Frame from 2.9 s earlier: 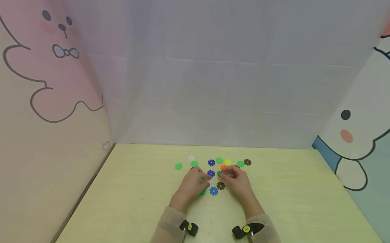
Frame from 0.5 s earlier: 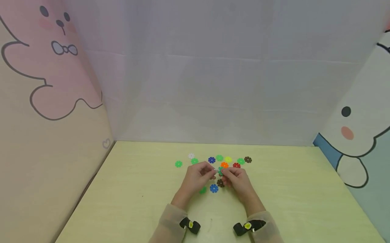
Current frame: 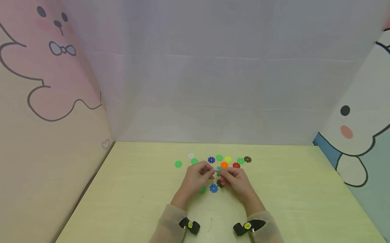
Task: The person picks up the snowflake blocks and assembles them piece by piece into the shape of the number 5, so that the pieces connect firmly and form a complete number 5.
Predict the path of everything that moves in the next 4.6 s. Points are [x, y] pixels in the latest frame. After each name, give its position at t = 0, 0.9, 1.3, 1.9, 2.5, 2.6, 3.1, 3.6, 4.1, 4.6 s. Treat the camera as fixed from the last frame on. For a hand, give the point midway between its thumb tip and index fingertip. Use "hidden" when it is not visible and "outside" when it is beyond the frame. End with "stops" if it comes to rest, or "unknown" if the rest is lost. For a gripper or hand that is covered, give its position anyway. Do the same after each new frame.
brown snowflake block: [220, 183] [220, 183] [221, 183] [224, 179] [225, 171] [225, 171] [222, 173] [221, 174] [221, 174] [220, 170]
right hand: [218, 173] [219, 183] [219, 184] [223, 181] [224, 173] [224, 172] [221, 174] [220, 175] [220, 175] [224, 172]

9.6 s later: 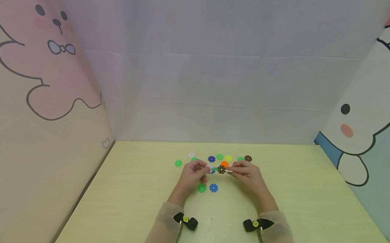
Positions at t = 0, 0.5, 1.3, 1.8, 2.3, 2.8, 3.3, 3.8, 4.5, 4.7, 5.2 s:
white snowflake block: [229, 171] [228, 171] [225, 167] stops
brown snowflake block: [248, 158] [248, 158] [248, 158] [248, 158] [248, 158] [249, 163] [241, 163] [231, 166] stops
right hand: [228, 172] [226, 173] [234, 168] [244, 159] [246, 158] [248, 164] [240, 166] [230, 168] stops

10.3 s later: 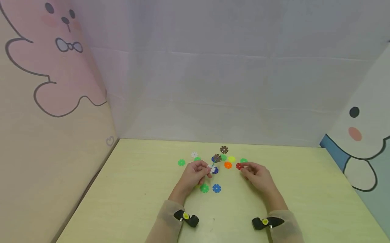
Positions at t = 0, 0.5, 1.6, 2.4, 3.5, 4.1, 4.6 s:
red snowflake block: [239, 166] [237, 177] [238, 174] [233, 168] [221, 170] stops
right hand: [240, 168] [238, 178] [237, 176] [232, 172] [220, 174] [218, 174] [218, 177]

